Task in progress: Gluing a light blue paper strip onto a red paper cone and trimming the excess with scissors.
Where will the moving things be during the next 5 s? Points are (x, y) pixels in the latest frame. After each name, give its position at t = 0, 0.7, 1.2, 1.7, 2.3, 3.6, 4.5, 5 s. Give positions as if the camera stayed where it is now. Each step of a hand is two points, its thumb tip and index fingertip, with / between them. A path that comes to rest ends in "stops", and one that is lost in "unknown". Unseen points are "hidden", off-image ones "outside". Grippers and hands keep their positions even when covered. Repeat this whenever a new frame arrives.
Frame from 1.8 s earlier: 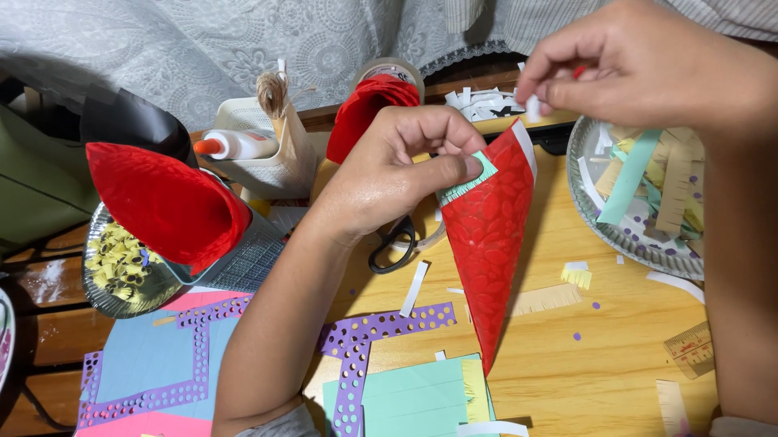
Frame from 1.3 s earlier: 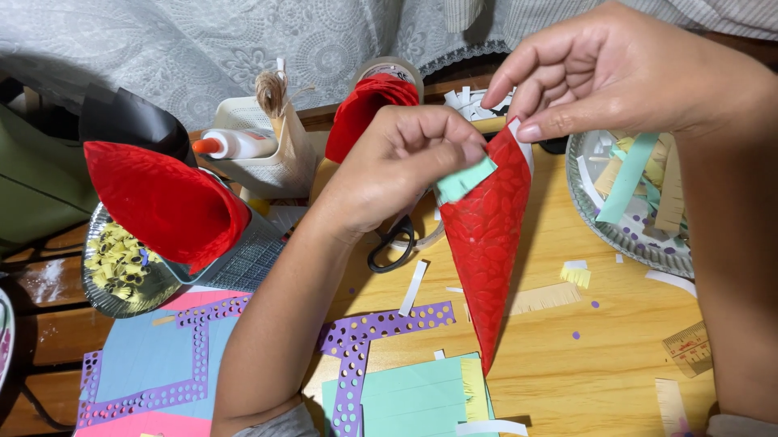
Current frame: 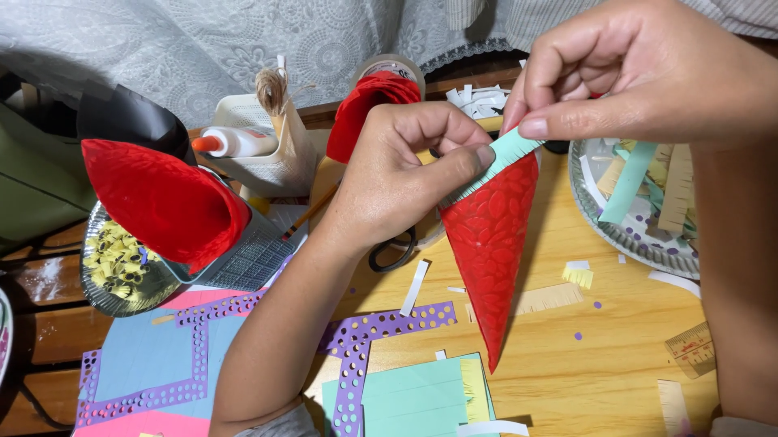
red paper cone: (490, 240) (500, 242) (499, 242) (488, 236) (488, 216) (488, 206) (492, 210) (497, 197)
light blue fringed paper strip: (496, 160) (501, 163) (507, 150) (490, 143) (483, 118) (480, 106) (483, 119) (493, 112)
left hand: (489, 150)/(491, 160) (496, 156)/(494, 163) (496, 152)/(484, 168) (484, 135)/(475, 155) (473, 121)/(467, 142) (468, 114)/(462, 134) (466, 102)/(468, 133) (475, 124)/(473, 137)
right hand: (527, 133)/(542, 129) (533, 134)/(551, 108) (539, 69)/(481, 62) (482, 133)/(454, 35) (526, 81)/(505, 100) (487, 75)/(475, 77) (481, 105)/(470, 36) (500, 83)/(483, 24)

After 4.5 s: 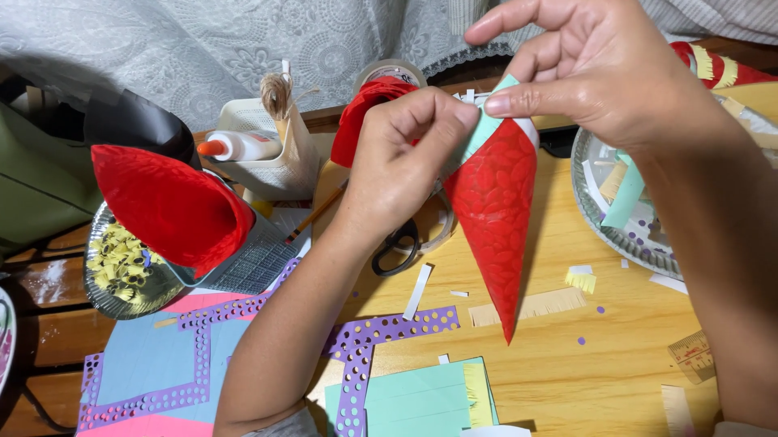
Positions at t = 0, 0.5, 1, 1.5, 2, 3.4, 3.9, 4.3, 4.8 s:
red paper cone: (496, 212) (501, 199) (527, 172) (529, 190) (535, 186) (538, 181) (541, 176) stops
light blue fringed paper strip: (486, 123) (496, 116) (495, 88) (470, 134) (471, 130) (475, 136) stops
left hand: (470, 106)/(472, 136) (479, 128)/(477, 140) (461, 109)/(469, 119) (466, 112)/(462, 125) (452, 94)/(461, 101) (477, 133)/(465, 107) (476, 127)/(477, 121) (477, 133)/(479, 113) (477, 129)/(481, 127)
right hand: (485, 108)/(474, 41) (504, 87)/(486, 29) (532, 82)/(536, 58) (515, 145)/(473, 64) (512, 138)/(480, 100) (511, 123)/(492, 82) (508, 114)/(497, 92) (516, 111)/(501, 96) (517, 110)/(502, 99)

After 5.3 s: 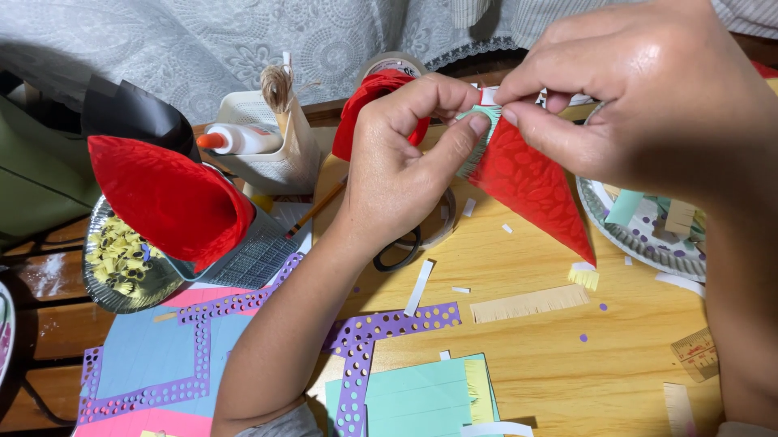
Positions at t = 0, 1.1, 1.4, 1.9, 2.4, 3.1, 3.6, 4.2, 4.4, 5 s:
red paper cone: (529, 180) (537, 209) (537, 212) (538, 215) (539, 217) (540, 217) (546, 220) (545, 226) (544, 226) (548, 219)
light blue fringed paper strip: (481, 134) (494, 171) (494, 174) (495, 180) (494, 182) (494, 184) (500, 186) (501, 190) (501, 190) (506, 174)
left hand: (481, 114)/(487, 111) (494, 139)/(499, 143) (495, 141)/(500, 145) (500, 144)/(502, 148) (498, 144)/(504, 146) (501, 146)/(503, 150) (503, 148)/(505, 154) (504, 153)/(502, 161) (507, 152)/(501, 163) (506, 148)/(510, 153)
right hand: (513, 96)/(507, 112) (507, 103)/(551, 131) (518, 101)/(558, 133) (511, 117)/(540, 134) (507, 117)/(537, 129) (512, 119)/(538, 131) (517, 115)/(554, 131) (514, 132)/(570, 142) (519, 124)/(555, 137) (533, 108)/(526, 128)

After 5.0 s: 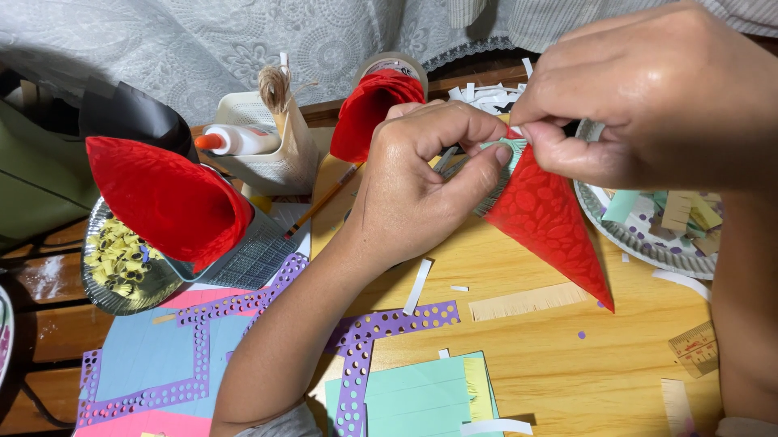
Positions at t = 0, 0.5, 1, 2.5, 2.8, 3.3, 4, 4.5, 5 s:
red paper cone: (546, 218) (548, 216) (545, 204) (549, 180) (546, 180) (549, 182) (548, 196) (540, 188) (547, 171)
light blue fringed paper strip: (503, 174) (499, 179) (502, 162) (493, 133) (492, 134) (490, 136) (493, 141) (484, 143) (501, 116)
left hand: (504, 148)/(508, 152) (503, 144)/(511, 144) (501, 138)/(506, 147) (482, 121)/(478, 99) (480, 118)/(474, 122) (478, 119)/(472, 126) (481, 124)/(473, 134) (477, 118)/(466, 135) (385, 72)/(380, 72)
right hand: (530, 107)/(523, 128) (518, 131)/(528, 124) (554, 95)/(556, 116) (550, 117)/(529, 81) (547, 118)/(526, 82) (565, 115)/(544, 108) (530, 144)/(480, 55) (524, 128)/(502, 100) (540, 104)/(513, 63)

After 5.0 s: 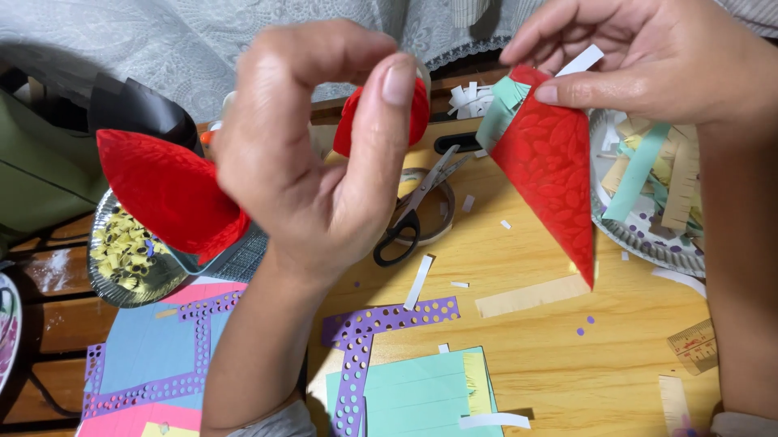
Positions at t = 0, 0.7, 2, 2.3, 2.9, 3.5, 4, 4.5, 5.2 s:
red paper cone: (546, 165) (559, 190) (561, 198) (557, 196) (550, 149) (495, 173) (462, 216) (468, 230) (513, 155)
light blue fringed paper strip: (501, 110) (496, 132) (507, 155) (506, 156) (521, 59) (473, 63) (456, 145) (470, 168) (533, 63)
black-handled scissors: (416, 203) (416, 203) (416, 203) (412, 207) (400, 195) (415, 86) (440, 99) (464, 112) (468, 164)
left hand: (386, 60)/(382, 61) (463, 147)/(504, 97) (421, 181)/(404, 182) (397, 246)/(378, 220) (375, 227)/(369, 206) (450, 90)/(406, 34) (460, 142)/(457, 88) (475, 147)/(472, 99) (410, 242)/(405, 172)
right hand: (540, 98)/(513, 58) (528, 116)/(491, 56) (529, 132)/(526, 100) (533, 133)/(524, 107) (559, 38)/(558, 28) (504, 51)/(509, 38) (520, 133)/(515, 85) (546, 168)/(507, 149) (573, 92)/(566, 32)

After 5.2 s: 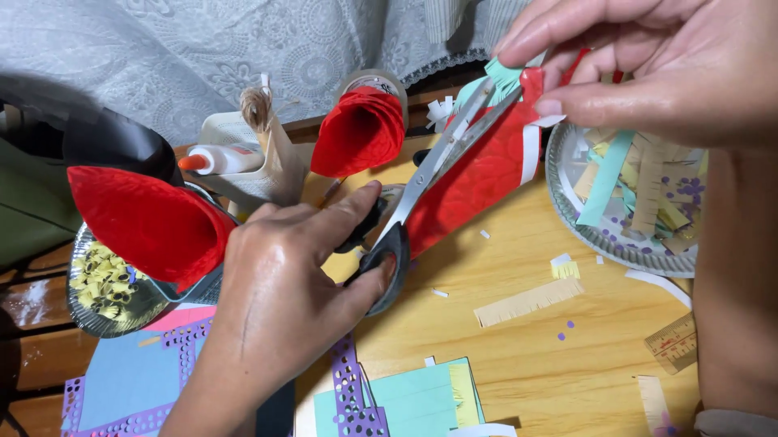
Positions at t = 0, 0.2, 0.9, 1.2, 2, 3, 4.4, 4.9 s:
red paper cone: (480, 170) (488, 163) (474, 158) (475, 156) (461, 151) (461, 149) (450, 149) (451, 151)
black-handled scissors: (417, 194) (429, 193) (450, 194) (452, 190) (461, 191) (476, 189) stops
left hand: (385, 260)/(376, 191) (400, 259)/(392, 191) (431, 250)/(408, 185) (433, 254)/(408, 185) (442, 265)/(422, 198) (464, 251)/(447, 189) stops
right hand: (531, 109)/(520, 54) (533, 110)/(518, 54) (528, 112)/(513, 58) (534, 110)/(517, 70) (534, 111)/(505, 71) (543, 111)/(502, 81) (518, 113)/(490, 77) (527, 113)/(489, 82)

